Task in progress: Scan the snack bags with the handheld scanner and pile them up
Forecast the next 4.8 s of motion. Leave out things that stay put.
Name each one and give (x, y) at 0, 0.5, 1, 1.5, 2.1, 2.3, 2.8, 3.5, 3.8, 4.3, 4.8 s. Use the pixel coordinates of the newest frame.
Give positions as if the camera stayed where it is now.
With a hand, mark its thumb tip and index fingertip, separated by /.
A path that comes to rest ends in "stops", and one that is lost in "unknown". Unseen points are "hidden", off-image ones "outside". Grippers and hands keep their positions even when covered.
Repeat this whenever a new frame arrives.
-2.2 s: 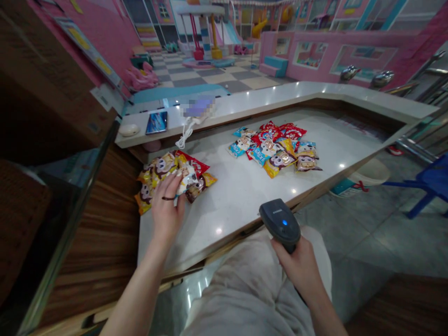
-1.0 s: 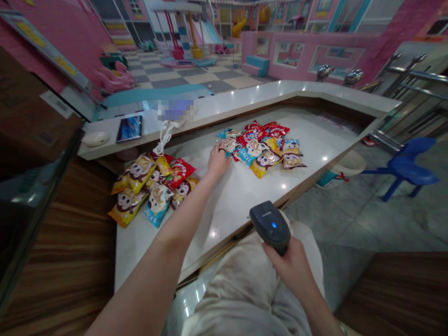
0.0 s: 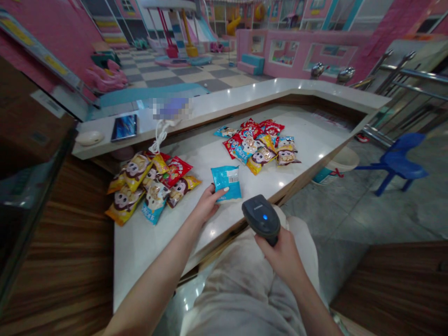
blue snack bag: (226, 182) (227, 184) (191, 183) (156, 183) (129, 224) stops
blue snack bag: (244, 149) (244, 149) (244, 149) (244, 149) (244, 149) (248, 146) (235, 168) (230, 183) (230, 184) (219, 158) (199, 153)
right hand: (258, 234)/(256, 232) (256, 235)/(253, 231) (258, 237)/(257, 237) (258, 237)/(256, 237) (265, 235)/(264, 236) (267, 234)/(267, 236) (265, 236)/(262, 235) (256, 235)/(254, 232) (257, 235)/(255, 234) (262, 237)/(261, 237) (265, 234)/(264, 237)

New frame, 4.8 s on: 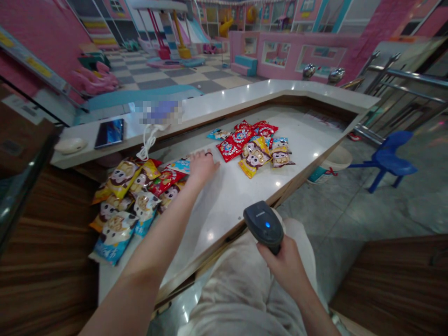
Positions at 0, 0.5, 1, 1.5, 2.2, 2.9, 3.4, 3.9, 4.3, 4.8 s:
black handheld barcode scanner: (264, 224) (268, 226) (265, 224) (263, 220) (266, 222) (268, 220) (272, 219) (269, 223) (258, 224) (255, 224)
yellow snack bag: (253, 162) (254, 158) (235, 180) (236, 185) (231, 178) (187, 167) (191, 165) stops
yellow snack bag: (256, 147) (256, 147) (256, 147) (256, 147) (256, 147) (256, 147) (259, 145) (243, 175) (233, 182) (232, 184)
left hand: (220, 165)/(212, 152) (258, 169)/(257, 156) (228, 178)/(235, 177) (231, 189)/(236, 181) (223, 175)/(229, 172) (217, 166)/(212, 152) (256, 159)/(260, 145) (237, 176)/(238, 168) (229, 178)/(234, 177) (230, 179)/(234, 177)
right hand: (260, 243)/(259, 245) (265, 243)/(264, 245) (260, 242)/(259, 241) (258, 238)/(259, 241) (261, 239)/(261, 238) (264, 236)/(263, 236) (268, 236)/(267, 237) (266, 240)/(265, 241) (256, 243)/(253, 240) (253, 243)/(252, 242)

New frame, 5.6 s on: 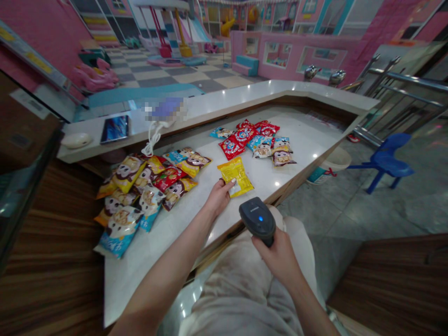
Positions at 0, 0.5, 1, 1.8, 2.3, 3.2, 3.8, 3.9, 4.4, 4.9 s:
black handheld barcode scanner: (258, 219) (257, 219) (259, 220) (269, 221) (270, 218) (266, 218) (264, 218) (264, 218) (269, 220) (269, 218)
yellow snack bag: (235, 177) (236, 179) (236, 177) (191, 158) (195, 157) stops
red snack bag: (230, 147) (230, 147) (230, 147) (230, 147) (230, 145) (235, 177) (236, 177) (236, 177) (189, 145) (178, 160)
left hand: (236, 180)/(237, 176) (232, 177)/(237, 175) (234, 176)/(236, 172) (215, 163)/(203, 146) (240, 155)/(235, 141) (220, 172)/(227, 170) (220, 172)/(229, 170) (220, 173)/(228, 171) (188, 152)/(187, 145) (230, 164)/(225, 148)
right hand: (255, 237)/(253, 232) (255, 237)/(254, 235) (256, 237)/(255, 236) (267, 236)/(265, 236) (268, 234)/(266, 233) (263, 235)/(262, 235) (260, 235)/(260, 237) (260, 235)/(260, 236) (265, 237)/(264, 237) (267, 235)/(266, 237)

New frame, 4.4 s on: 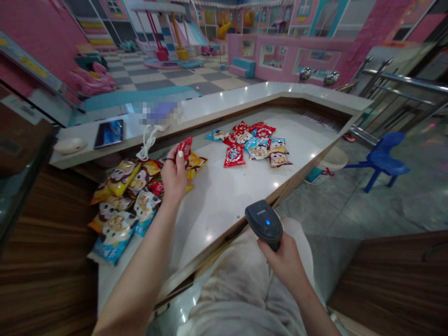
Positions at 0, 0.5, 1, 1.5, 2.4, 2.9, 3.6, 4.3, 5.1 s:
black handheld barcode scanner: (265, 222) (265, 220) (266, 220) (263, 221) (262, 221) (267, 222) (280, 222) (271, 222) (259, 218)
red snack bag: (184, 148) (172, 164) stops
red snack bag: (234, 156) (234, 156) (235, 156) (231, 177) (232, 177) (203, 169) (205, 177) stops
yellow snack bag: (279, 158) (279, 158) (279, 158) (279, 158) (279, 158) (279, 158) (281, 158) (242, 179) (238, 184)
left hand: (183, 155)/(182, 149) (226, 167)/(221, 151) (238, 163)/(238, 154) (218, 173)/(225, 172) (224, 176)/(227, 174) (207, 182)/(213, 172) (280, 170)/(280, 153) (233, 174)/(234, 171) (235, 189)/(232, 171)
right hand: (261, 240)/(260, 240) (263, 237)/(262, 239) (264, 236)/(263, 237) (260, 239)/(259, 239) (258, 238)/(258, 240) (263, 238)/(262, 240) (277, 236)/(275, 237) (266, 237)/(265, 238) (254, 235)/(254, 237)

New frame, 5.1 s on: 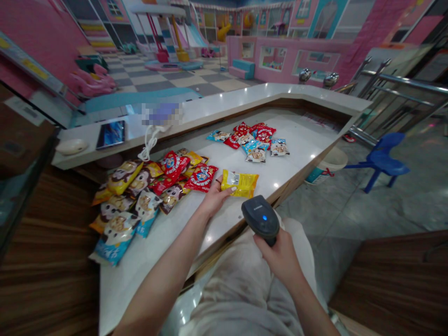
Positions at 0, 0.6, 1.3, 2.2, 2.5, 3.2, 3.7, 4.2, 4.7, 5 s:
black handheld barcode scanner: (260, 217) (264, 220) (274, 217) (274, 221) (267, 220) (260, 219) (260, 218) (261, 218) (264, 218) (266, 219)
yellow snack bag: (239, 184) (233, 179) (197, 170) stops
blue snack bag: (256, 156) (256, 156) (256, 156) (243, 175) (241, 181) (240, 185) (241, 185) (241, 185) (225, 172) (171, 160)
left hand: (236, 189)/(233, 172) (231, 182)/(226, 167) (249, 172)/(248, 154) (234, 174)/(238, 167) (225, 175)/(234, 173) (234, 181)/(236, 178) (232, 180)/(237, 177) (232, 180)/(235, 177) (216, 171)/(217, 164) (187, 172)/(181, 158)
right hand: (256, 235)/(256, 237) (260, 236)/(259, 236) (271, 231)/(268, 232) (271, 236)/(268, 237) (264, 237)/(262, 237) (257, 236)/(256, 235) (256, 235)/(256, 238) (257, 235)/(256, 238) (260, 236)/(259, 237) (262, 234)/(260, 235)

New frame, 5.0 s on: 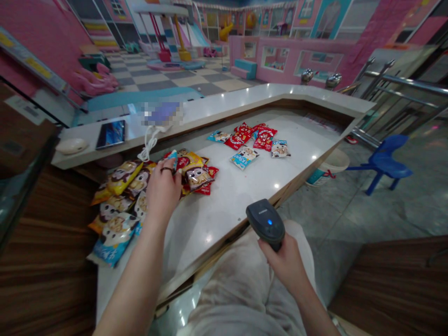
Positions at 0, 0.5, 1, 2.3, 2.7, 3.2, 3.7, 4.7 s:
black handheld barcode scanner: (266, 222) (271, 221) (270, 222) (267, 220) (268, 221) (272, 220) (272, 215) (277, 226)
blue snack bag: (170, 161) (172, 171) stops
blue snack bag: (245, 158) (248, 155) (242, 161) (236, 182) (214, 168) (175, 165) (177, 169) (177, 169)
left hand: (186, 173)/(180, 159) (250, 169)/(248, 153) (241, 168)/(240, 159) (231, 185)/(231, 179) (206, 171)/(206, 166) (192, 173)/(183, 155) (227, 141)/(225, 131) unknown
right hand: (262, 238)/(260, 239) (268, 236)/(266, 237) (267, 238)/(266, 241) (261, 237)/(260, 239) (263, 238)/(261, 237) (267, 235)/(264, 234) (268, 227)/(267, 231) (272, 240)/(270, 241)

